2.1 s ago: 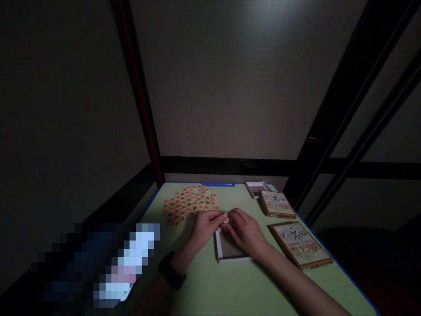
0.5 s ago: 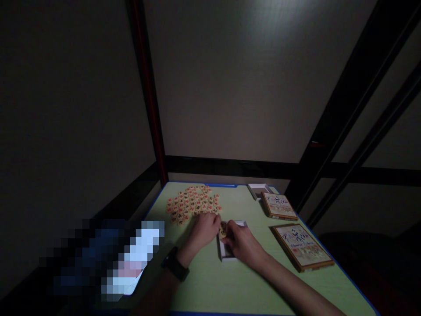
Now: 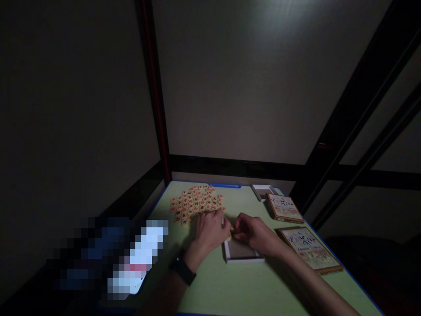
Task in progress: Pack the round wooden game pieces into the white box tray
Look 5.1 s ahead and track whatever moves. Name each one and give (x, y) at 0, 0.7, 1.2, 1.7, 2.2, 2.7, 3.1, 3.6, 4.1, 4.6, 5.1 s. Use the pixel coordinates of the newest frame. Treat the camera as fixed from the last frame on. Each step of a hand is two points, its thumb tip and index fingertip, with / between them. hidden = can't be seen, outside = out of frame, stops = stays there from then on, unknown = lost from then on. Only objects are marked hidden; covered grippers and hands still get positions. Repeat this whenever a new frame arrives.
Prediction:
round wooden game piece: hidden hidden hidden hidden hidden hidden hidden hidden hidden (218, 197) (239, 207)
left hand: (223, 220)/(222, 221) (240, 248)/(237, 253) (250, 270)/(243, 275) (259, 275)/(247, 278) (245, 250)/(238, 261) (244, 251)/(241, 260) (243, 250)/(239, 260) (238, 244)/(234, 252) (232, 236)/(231, 246) (209, 192)/(211, 201) (231, 211)/(230, 210)
right hand: (239, 235)/(238, 229) (222, 198)/(215, 198) (210, 194)/(206, 198) (214, 195)/(212, 199) (193, 194)/(189, 195) (188, 194)/(190, 194) (181, 213)/(176, 218) (181, 213)/(173, 212) (180, 214)/(175, 215) (218, 200)/(214, 196) (239, 212)/(236, 204)

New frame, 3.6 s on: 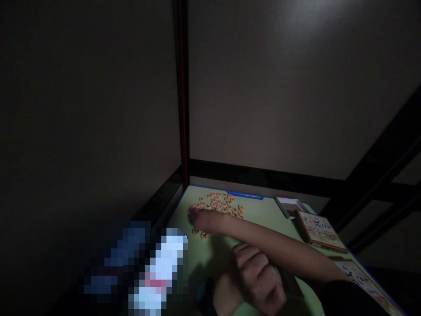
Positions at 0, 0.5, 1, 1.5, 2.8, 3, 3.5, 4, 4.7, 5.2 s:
round wooden game piece: hidden hidden (244, 212) (273, 230) (269, 259) (263, 259) stops
round wooden game piece: hidden hidden hidden (259, 233) (244, 227) (245, 239) (250, 244) (251, 246) hidden hidden
left hand: (274, 278)/(268, 286) (266, 266)/(264, 278) (234, 205)/(234, 215) (261, 232)/(257, 228) (248, 228)/(247, 231) (246, 238)/(252, 243) (246, 239)/(253, 245) (247, 240)/(254, 245) (257, 262)/(257, 244) (257, 257)/(259, 241)
right hand: (199, 223)/(191, 220) (199, 224)/(193, 224) (244, 215)/(238, 209) (270, 235)/(266, 223) (269, 261)/(262, 250) (266, 265)/(258, 258) (264, 263)/(255, 252) (262, 264)/(256, 252) (278, 266)/(265, 246) (279, 246)/(271, 241)

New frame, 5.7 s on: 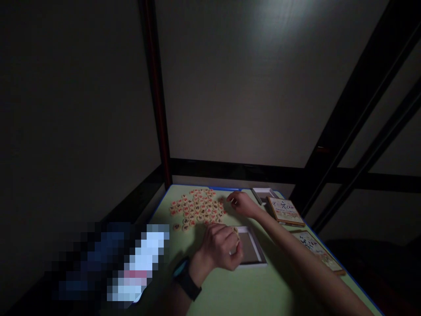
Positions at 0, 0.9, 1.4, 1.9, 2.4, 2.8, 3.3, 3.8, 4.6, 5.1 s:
round wooden game piece: hidden hidden hidden hidden hidden hidden hidden (217, 211) (233, 245) (233, 245)
left hand: (237, 243)/(234, 248) (235, 242)/(234, 245) (222, 222)/(223, 227) (234, 236)/(235, 242) (236, 238)/(237, 242) (237, 238)/(237, 243) (238, 240)/(238, 244) (234, 235)/(234, 240) (224, 221)/(224, 227) (224, 223)/(224, 231)
right hand: (236, 205)/(227, 204) (229, 209)/(222, 207) (230, 208)/(225, 208) (222, 202)/(217, 203) (216, 203)/(213, 205) (217, 202)/(211, 198) (223, 215)/(218, 219) (221, 215)/(219, 219) (248, 259)/(233, 253) (242, 257)/(231, 247)

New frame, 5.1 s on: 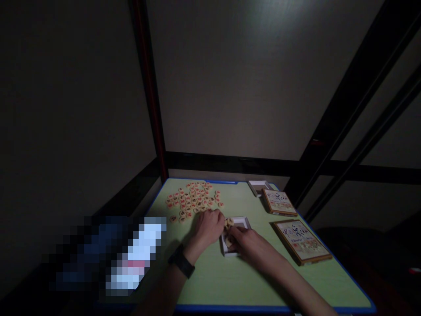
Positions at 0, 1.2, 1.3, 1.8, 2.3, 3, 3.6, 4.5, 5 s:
left hand: (220, 215)/(221, 222) (220, 215)/(220, 222) (220, 214)/(220, 221) (220, 212)/(220, 217) (229, 227)/(228, 233) (213, 211)/(213, 218) (189, 218)/(185, 214) (196, 220)/(204, 216) (203, 208)/(204, 210)
right hand: (237, 246)/(227, 237) (236, 244)/(227, 239) (236, 245)/(228, 240) (252, 215)/(241, 214) (227, 199)/(219, 201) (226, 197)/(218, 199) (228, 207)/(221, 205) (221, 203)/(217, 200) (218, 198)/(212, 192)

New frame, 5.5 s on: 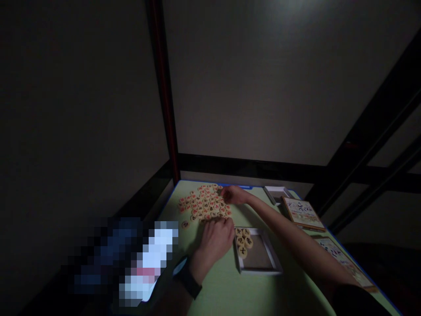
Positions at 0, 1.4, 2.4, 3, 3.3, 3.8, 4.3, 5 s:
round wooden game piece: hidden hidden hidden (227, 202) (250, 217) (254, 219) (261, 220) (258, 224)
round wooden game piece: hidden hidden hidden (225, 204) (246, 218) (248, 218) stops
left hand: (230, 226)/(229, 229) (235, 237)/(233, 232) (235, 235)/(233, 231) (226, 215)/(227, 210) (250, 226)/(249, 220) (248, 223)/(249, 220) (255, 227)/(249, 216) (253, 216)/(246, 211)
right hand: (229, 203)/(221, 198) (207, 200)/(205, 200) (212, 201)/(208, 198) (227, 208)/(225, 206) (251, 229)/(247, 222) (252, 231)/(248, 221) (261, 223)/(254, 219) (255, 228)/(253, 222)

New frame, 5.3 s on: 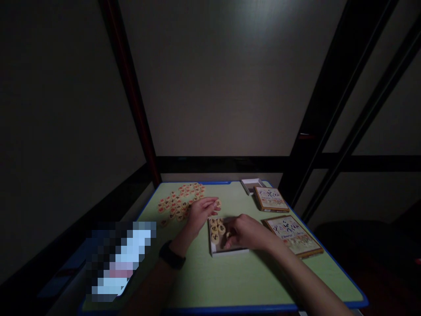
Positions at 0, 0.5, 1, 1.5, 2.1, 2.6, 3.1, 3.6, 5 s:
round wooden game piece: (217, 203) (217, 205) (218, 205) (224, 211) (222, 234) stops
left hand: (220, 203)/(218, 201) (221, 203)/(217, 202) (221, 203)/(218, 199) (225, 209)/(223, 202) (214, 204)/(216, 201) (214, 204)/(215, 202) (210, 203)/(212, 200) (172, 202)/(176, 205) (175, 214)/(179, 214)
right hand: (226, 246)/(230, 239) (233, 243)/(232, 243) (231, 241)/(226, 236) (226, 217)/(222, 206) (226, 241)/(223, 241) (226, 242)/(221, 238) (226, 242)/(218, 234) (225, 223)/(221, 224) (224, 221)/(224, 225)

